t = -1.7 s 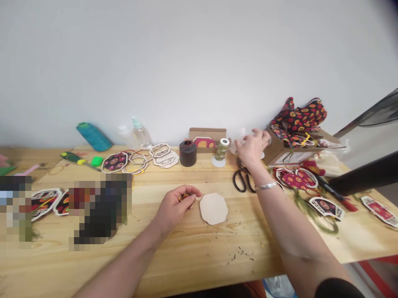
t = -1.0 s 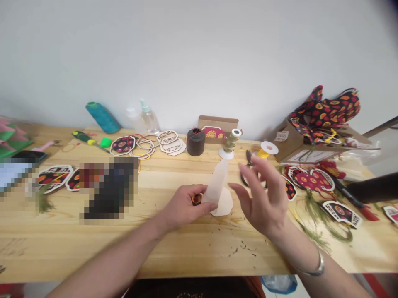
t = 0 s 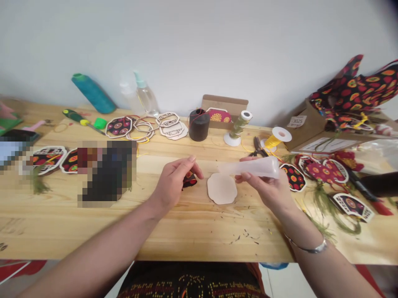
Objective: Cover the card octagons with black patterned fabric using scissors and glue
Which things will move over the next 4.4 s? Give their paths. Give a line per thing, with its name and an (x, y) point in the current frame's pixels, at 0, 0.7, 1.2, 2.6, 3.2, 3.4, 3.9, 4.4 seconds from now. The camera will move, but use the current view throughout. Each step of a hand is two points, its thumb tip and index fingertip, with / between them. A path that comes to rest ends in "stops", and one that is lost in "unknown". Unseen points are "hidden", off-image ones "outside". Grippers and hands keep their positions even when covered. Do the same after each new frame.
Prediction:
translucent glue bottle: (254, 169) (243, 167) (243, 166) (255, 163) (258, 169) (258, 173) (247, 168) (242, 168)
left hand: (195, 156)/(200, 174) (209, 175)/(210, 186) (210, 177)/(211, 185) (210, 178)/(211, 186) (210, 178)/(211, 186) (210, 179)/(211, 187) (210, 179)/(211, 189) (212, 182)/(214, 189)
right hand: (242, 173)/(242, 163) (230, 172)/(234, 171) (230, 172)/(233, 170) (242, 168)/(245, 168) (246, 175)/(251, 176) (247, 181)/(250, 181) (234, 173)/(237, 172) (228, 174)/(232, 174)

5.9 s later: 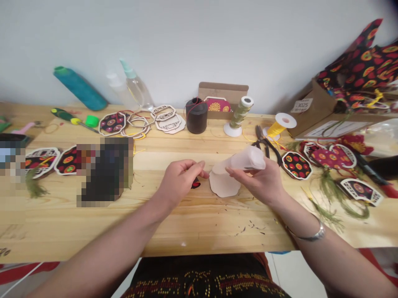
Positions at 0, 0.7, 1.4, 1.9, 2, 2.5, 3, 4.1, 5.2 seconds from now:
translucent glue bottle: (243, 161) (240, 174) (241, 175) (247, 176) (247, 178) (259, 177) (261, 174) (252, 172) (301, 119)
black patterned fabric octagon: (195, 182) (195, 182) (195, 182) (195, 182) (195, 182) (195, 182) (195, 182) (195, 182) (194, 166)
left hand: (207, 161)/(207, 176) (208, 166)/(204, 176) (208, 178)/(204, 176) (209, 185)/(207, 182) (210, 186)/(207, 183) (211, 186)/(208, 183) (210, 186)/(208, 183) (209, 186)/(208, 183) (200, 171)/(203, 155)
right hand: (228, 170)/(233, 168) (226, 185)/(233, 182) (227, 186)/(232, 181) (233, 190)/(237, 183) (232, 192)/(236, 183) (246, 191)/(248, 184) (247, 188)/(249, 183) (240, 183)/(243, 177) (298, 125)/(309, 124)

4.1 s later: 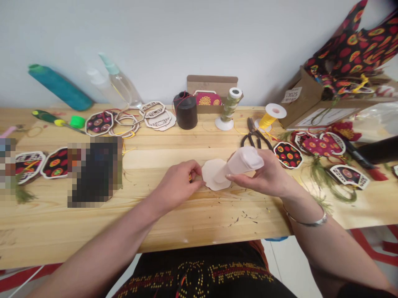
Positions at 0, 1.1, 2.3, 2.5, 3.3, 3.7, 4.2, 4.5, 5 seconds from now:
translucent glue bottle: (240, 164) (284, 108) (254, 95) (250, 94) stops
black patterned fabric octagon: (191, 177) (183, 162) (197, 167) (200, 168) (222, 179) (219, 175) (221, 180) (218, 175) (217, 175)
left hand: (201, 180)/(200, 178) (190, 166)/(193, 150) (200, 160)/(200, 157) (201, 160)/(203, 156) (210, 180)/(211, 182) (211, 171)/(213, 171) (212, 179)/(210, 182) (209, 176)/(208, 181) (206, 171)/(203, 178)
right hand: (229, 175)/(233, 170) (283, 113)/(295, 112) (244, 97)/(252, 96) (220, 124)/(222, 136) (227, 172)/(235, 175) (225, 168)/(233, 174) (227, 172)/(232, 175) (226, 166)/(231, 172) (224, 164)/(228, 170)

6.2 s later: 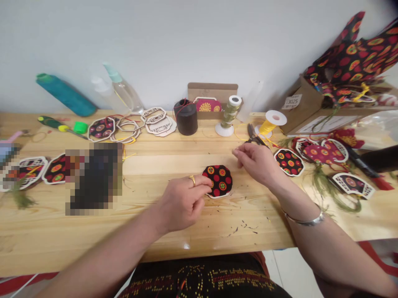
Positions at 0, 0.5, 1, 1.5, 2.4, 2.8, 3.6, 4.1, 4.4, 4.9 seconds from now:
left hand: (200, 194)/(214, 193) (204, 185)/(210, 170) (206, 191)/(217, 168) (205, 190)/(218, 167) (208, 191)/(217, 169) (205, 180)/(215, 173) (210, 189)/(216, 181) (213, 194)/(216, 182) (215, 197)/(216, 182) (210, 186)/(213, 179)
right hand: (233, 152)/(233, 158) (222, 184)/(214, 177) (226, 185)/(217, 184) (226, 187)/(217, 185) (225, 189)/(219, 187) (235, 166)/(228, 164) (228, 177)/(221, 164) (228, 182)/(218, 166) (226, 185)/(218, 167) (226, 186)/(216, 168)

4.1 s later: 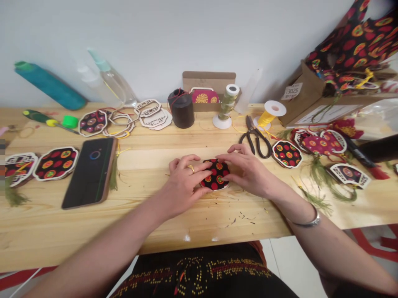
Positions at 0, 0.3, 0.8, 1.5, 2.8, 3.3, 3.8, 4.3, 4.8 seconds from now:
left hand: (210, 187)/(213, 175) (212, 190)/(213, 174) (207, 179)/(210, 172) (208, 180)/(215, 174) (212, 186)/(210, 174) (212, 191)/(216, 167) (214, 191)/(214, 166) (213, 190)/(215, 166) (201, 186)/(206, 185)
right hand: (225, 174)/(215, 159) (223, 177)/(215, 159) (223, 179)/(213, 160) (223, 179)/(214, 160) (223, 174)/(217, 150) (221, 181)/(217, 147) (222, 183)/(218, 144) (223, 183)/(220, 143) (237, 174)/(218, 166)

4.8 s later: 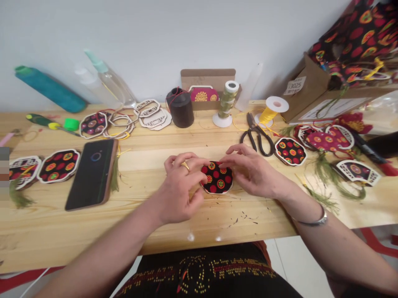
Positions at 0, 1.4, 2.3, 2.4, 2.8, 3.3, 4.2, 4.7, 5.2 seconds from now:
tuft of green thread scraps: (323, 200) (323, 200) (323, 200) (323, 200) (323, 208) (323, 217) hidden hidden hidden
left hand: (201, 186)/(207, 185) (202, 181)/(224, 183) (211, 187)/(215, 170) (211, 187)/(213, 168) (210, 185)/(213, 168) (203, 180)/(205, 162) (200, 179)/(215, 163) (203, 180)/(210, 164) (204, 182)/(208, 162)
right hand: (239, 174)/(219, 165) (241, 168)/(220, 160) (230, 209)/(221, 185) (244, 195)/(228, 166) unknown

